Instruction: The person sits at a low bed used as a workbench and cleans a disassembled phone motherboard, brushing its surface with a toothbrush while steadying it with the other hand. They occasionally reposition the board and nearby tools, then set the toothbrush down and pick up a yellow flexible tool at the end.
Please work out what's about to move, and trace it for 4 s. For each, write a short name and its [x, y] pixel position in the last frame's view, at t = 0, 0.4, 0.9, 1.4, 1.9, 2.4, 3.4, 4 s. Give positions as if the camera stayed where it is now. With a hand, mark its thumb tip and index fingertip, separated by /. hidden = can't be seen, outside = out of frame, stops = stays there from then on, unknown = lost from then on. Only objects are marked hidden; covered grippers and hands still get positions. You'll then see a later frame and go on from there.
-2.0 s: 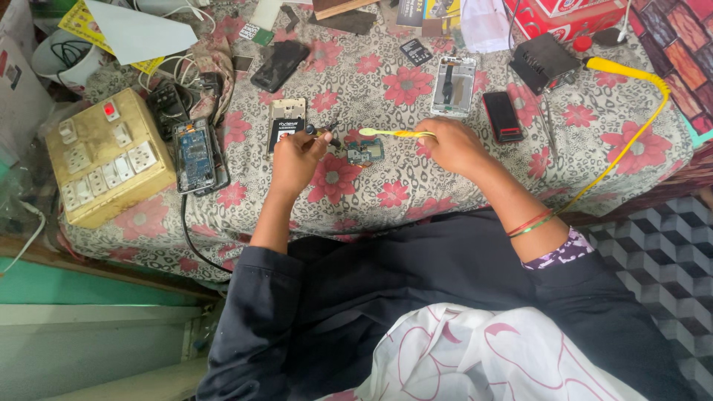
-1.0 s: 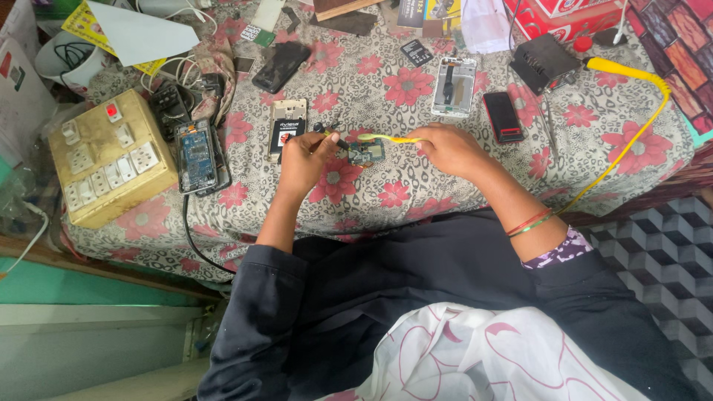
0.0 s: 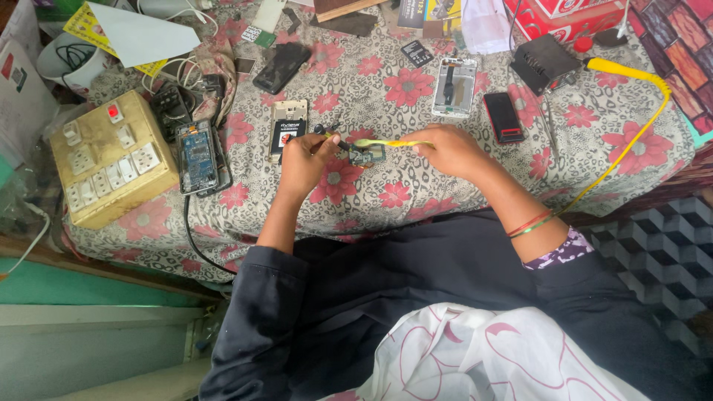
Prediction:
yellow toothbrush: [396, 144] [406, 136] [407, 140] [414, 121] [421, 112] [425, 109] [405, 151] [403, 152]
right hand: [417, 151]/[404, 139] [428, 141]/[416, 130] [427, 148]/[417, 137] [428, 133]/[417, 121] [429, 125]/[423, 111] [438, 120]/[428, 109] [430, 156]/[411, 150] [425, 157]/[409, 148]

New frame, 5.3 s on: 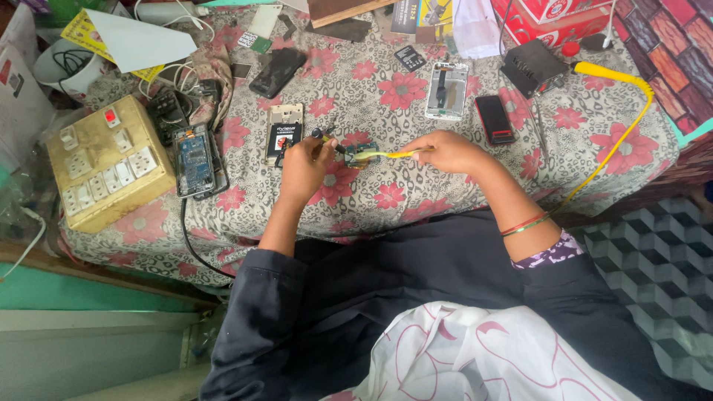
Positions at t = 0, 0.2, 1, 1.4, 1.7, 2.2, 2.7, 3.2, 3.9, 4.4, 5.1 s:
yellow toothbrush: [394, 155] [399, 147] [383, 148] [381, 149] [403, 135] [403, 138] [398, 144] [395, 157] [400, 157] [394, 157] [396, 166]
right hand: [416, 159]/[402, 151] [419, 154]/[406, 144] [401, 150]/[389, 142] [398, 154]/[388, 145] [416, 143]/[409, 133] [426, 147]/[416, 138] [419, 152]/[405, 141] [414, 162]/[403, 156] [421, 159]/[409, 154] [413, 159]/[404, 153] [416, 167]/[404, 163]

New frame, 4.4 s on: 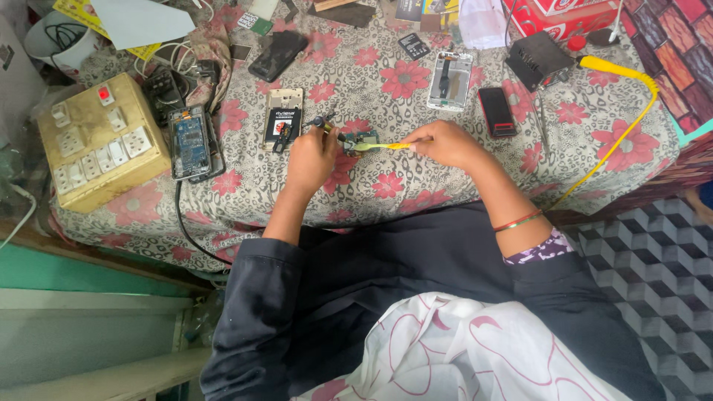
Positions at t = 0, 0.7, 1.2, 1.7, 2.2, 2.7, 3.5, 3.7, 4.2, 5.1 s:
yellow toothbrush: [394, 146] [396, 155] [401, 136] [395, 144] [395, 145] [389, 145] [388, 130] [382, 141] [392, 139] [396, 140]
right hand: [414, 148]/[404, 142] [416, 157]/[404, 152] [424, 140]/[413, 133] [416, 145]/[407, 140] [418, 146]/[406, 140] [406, 149]/[396, 144] [402, 138]/[395, 130] [401, 144]/[392, 136] [414, 144]/[404, 137] [412, 146]/[403, 138]

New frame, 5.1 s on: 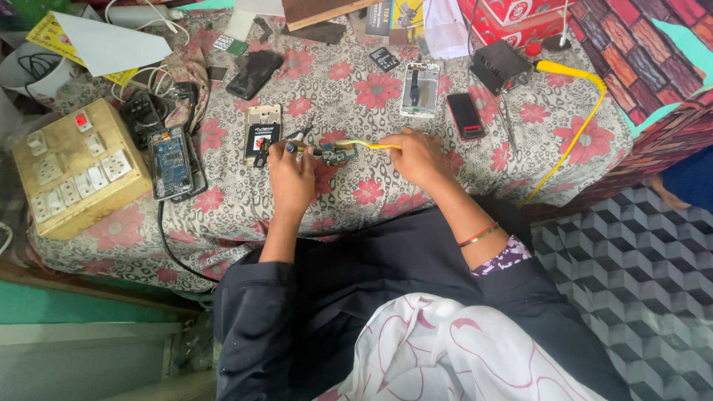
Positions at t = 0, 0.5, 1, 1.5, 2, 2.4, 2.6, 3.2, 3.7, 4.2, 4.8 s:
yellow toothbrush: [374, 146] [378, 136] [378, 140] [377, 147] [376, 151] [372, 150] [361, 157] [374, 151] [355, 153] [356, 151] [375, 143]
right hand: [391, 150]/[381, 143] [391, 140]/[385, 135] [391, 143]/[384, 139] [391, 150]/[385, 145] [390, 152]/[386, 148] [386, 155]/[380, 150] [377, 158]/[370, 154] [390, 154]/[383, 148] [373, 158]/[364, 148] [374, 158]/[363, 147] [390, 153]/[382, 143]

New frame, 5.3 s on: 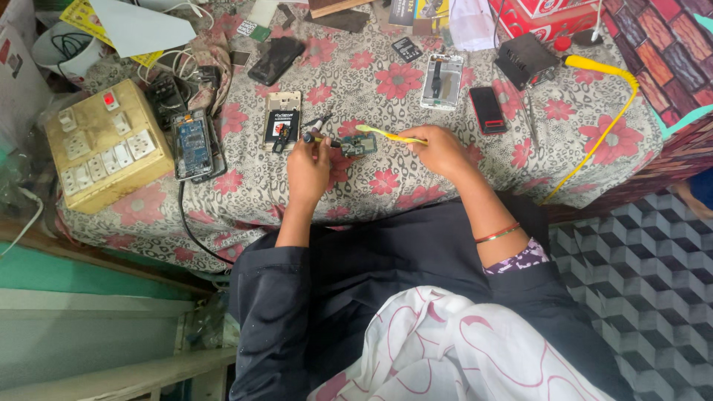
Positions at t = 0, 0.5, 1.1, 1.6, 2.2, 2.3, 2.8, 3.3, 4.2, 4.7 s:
yellow toothbrush: [392, 136] [390, 144] [393, 147] [396, 139] [402, 138] [394, 145] [391, 152] [389, 143] [397, 143] [380, 146]

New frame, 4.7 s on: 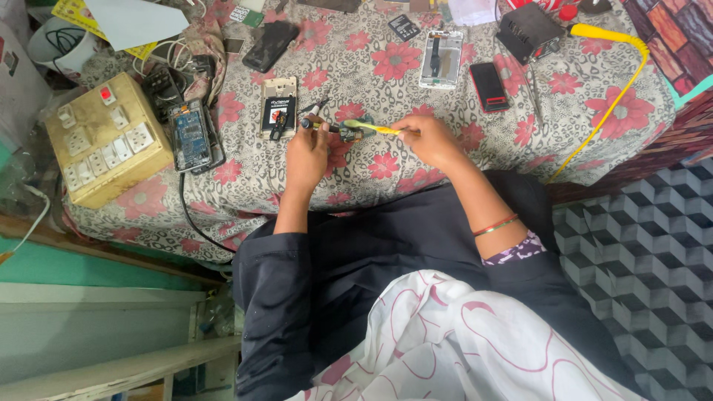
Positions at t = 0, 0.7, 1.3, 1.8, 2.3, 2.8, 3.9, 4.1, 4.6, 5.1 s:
yellow toothbrush: [383, 129] [384, 125] [382, 125] [391, 131] [399, 133] [396, 137] [401, 134] [400, 126] [380, 140] [394, 129]
right hand: [402, 135]/[395, 128] [401, 133]/[394, 126] [401, 132]/[394, 125] [410, 134]/[402, 126] [419, 138]/[411, 129] [417, 140]/[410, 133] [421, 139]/[413, 130] [424, 135]/[415, 124] [399, 143]/[389, 136] [414, 131]/[408, 125]

